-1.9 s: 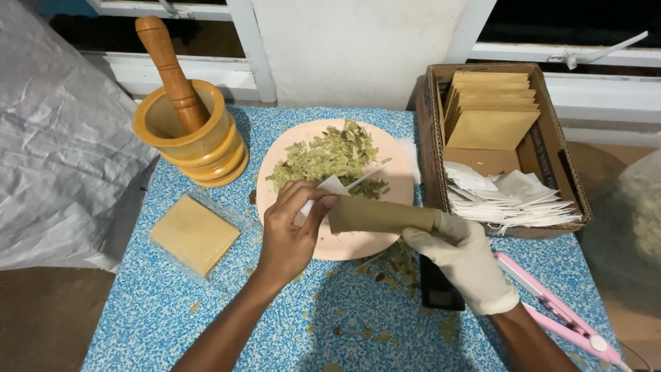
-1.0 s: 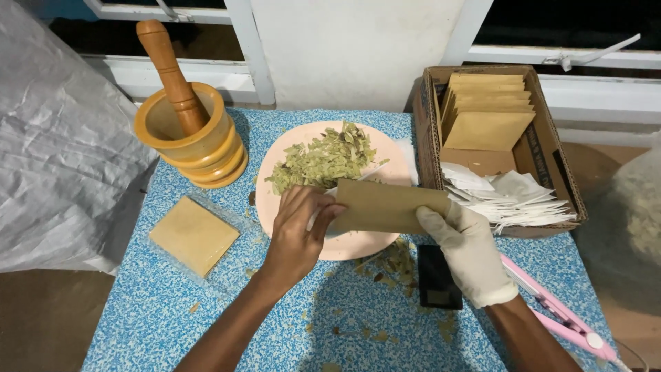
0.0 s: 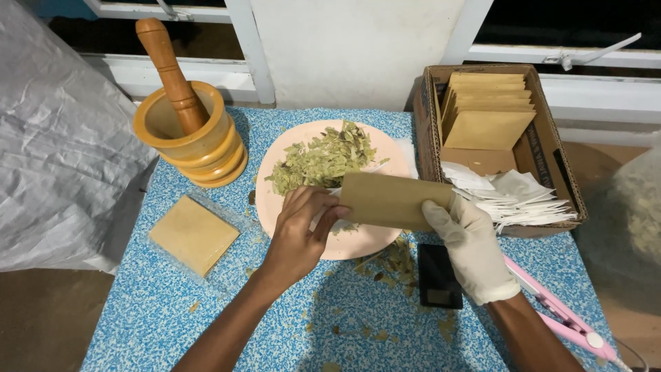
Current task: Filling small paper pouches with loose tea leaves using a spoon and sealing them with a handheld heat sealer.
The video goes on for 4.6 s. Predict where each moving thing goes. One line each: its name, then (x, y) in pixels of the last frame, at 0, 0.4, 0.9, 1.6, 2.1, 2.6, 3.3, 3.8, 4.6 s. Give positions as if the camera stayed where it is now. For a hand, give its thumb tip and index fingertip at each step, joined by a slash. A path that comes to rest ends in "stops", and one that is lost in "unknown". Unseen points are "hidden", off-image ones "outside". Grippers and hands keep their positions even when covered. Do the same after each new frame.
brown kraft paper pouch: (396, 202) (379, 206) (361, 234) (354, 240) (346, 234) (349, 238) (350, 238) (356, 247) (348, 231)
white filled tea bag: (329, 200) (305, 174) (360, 199) (373, 211) (363, 203) (370, 209) (370, 206) (382, 217) (421, 202)
left hand: (340, 210)/(342, 209) (308, 189)/(314, 175) (382, 280)/(369, 197) (385, 281)/(384, 213) (381, 270)/(370, 202) (385, 273)/(377, 209) (383, 277)/(370, 207) (386, 292)/(383, 221) (382, 266)/(360, 201)
right hand: (427, 200)/(416, 189) (403, 232)/(395, 212) (384, 277)/(370, 263) (381, 295)/(356, 245) (396, 257)/(378, 237) (385, 282)/(374, 250) (407, 229)/(402, 221) (398, 229)/(399, 198) (419, 215)/(435, 185)

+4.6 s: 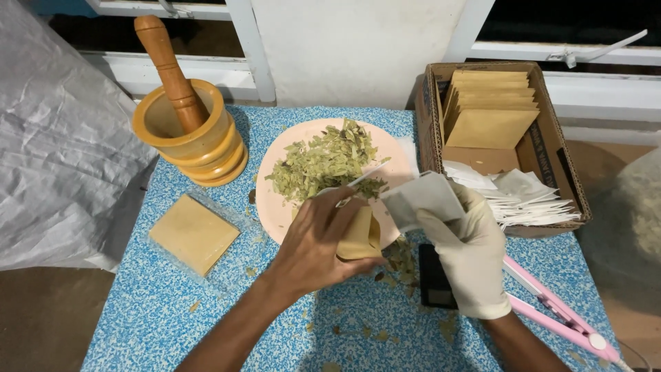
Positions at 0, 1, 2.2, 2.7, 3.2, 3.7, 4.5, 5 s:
white filled tea bag: (422, 203) (402, 220) (401, 224) (399, 224) (394, 225) (388, 229) (384, 232) (375, 235)
left hand: (384, 266)/(361, 201) (381, 256)/(352, 193) (380, 258)/(352, 191) (380, 257)/(355, 195) (380, 261)/(357, 197) (375, 260)/(363, 201) (379, 257)/(364, 204) (370, 279)/(361, 207)
right hand: (421, 215)/(438, 185) (399, 236)/(407, 203) (396, 239)/(401, 204) (387, 240)/(391, 210) (394, 235)/(397, 213) (389, 230)/(394, 217) (383, 234)/(393, 216) (386, 248)/(374, 231)

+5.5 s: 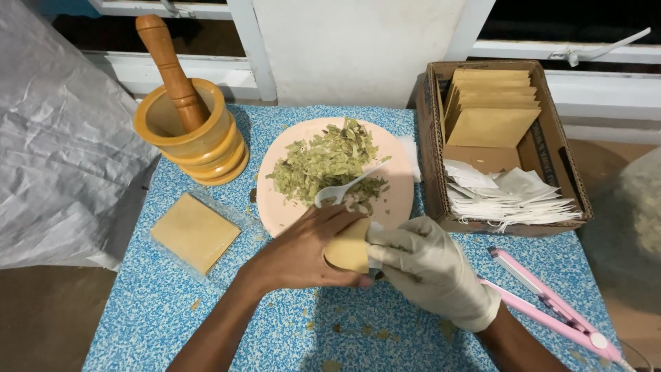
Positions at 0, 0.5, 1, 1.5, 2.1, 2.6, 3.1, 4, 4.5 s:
brown kraft paper pouch: (343, 246) (346, 257) (363, 273) (365, 271) (369, 265) (371, 260) (372, 263) (355, 239) (363, 245)
left hand: (365, 291)/(365, 223) (366, 300)/(369, 241) (388, 317)/(390, 248) (388, 312)/(391, 242) (389, 303)/(389, 231) (393, 301)/(387, 227) (393, 296)/(390, 232) (382, 277)/(374, 203) (385, 288)/(374, 208)
right hand: (388, 254)/(368, 247) (368, 270)/(376, 281) (375, 290)/(372, 271) (377, 291)/(377, 261) (381, 296)/(392, 261) (426, 309)/(397, 275) (393, 284)/(401, 276) (399, 259)/(388, 234) (406, 227)/(402, 205)

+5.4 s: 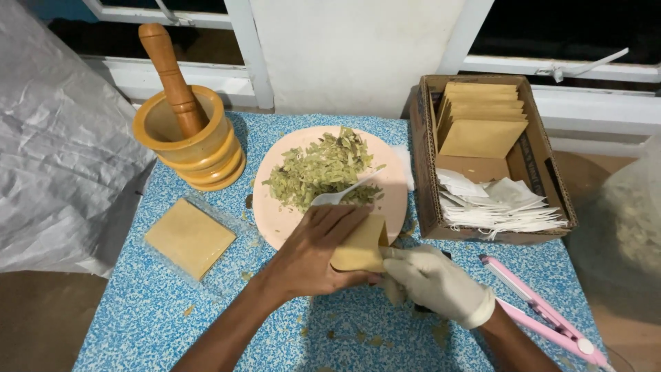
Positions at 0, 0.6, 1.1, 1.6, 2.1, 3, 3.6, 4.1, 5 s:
brown kraft paper pouch: (354, 244) (355, 241) (365, 244) (369, 240) (372, 251) (379, 261) (381, 254) (377, 252) (377, 260)
left hand: (376, 286)/(369, 212) (376, 281)/(369, 206) (382, 286)/(371, 207) (370, 243)/(357, 210) (370, 244)/(366, 227) (370, 231)/(347, 251) (378, 241)/(368, 236) (371, 233)/(359, 246) (360, 230)/(358, 239)
right hand: (386, 260)/(394, 299) (411, 237)/(391, 237) (399, 257)/(356, 229) (386, 244)/(375, 227) (376, 251)/(369, 233) (366, 247)/(369, 232) (366, 246)/(372, 234) (362, 245)/(368, 232) (367, 243)/(373, 230)

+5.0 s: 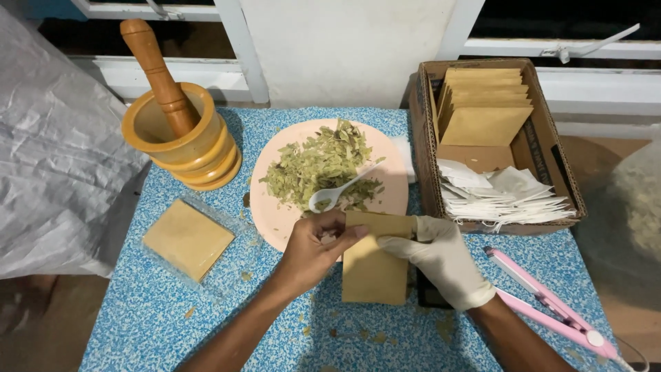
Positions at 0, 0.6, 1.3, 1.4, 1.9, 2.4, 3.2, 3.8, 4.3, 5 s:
left hand: (359, 228)/(357, 237) (361, 228)/(354, 244) (366, 239)/(363, 236) (366, 239)/(363, 236) (367, 239)/(363, 235) (363, 231)/(365, 236) stops

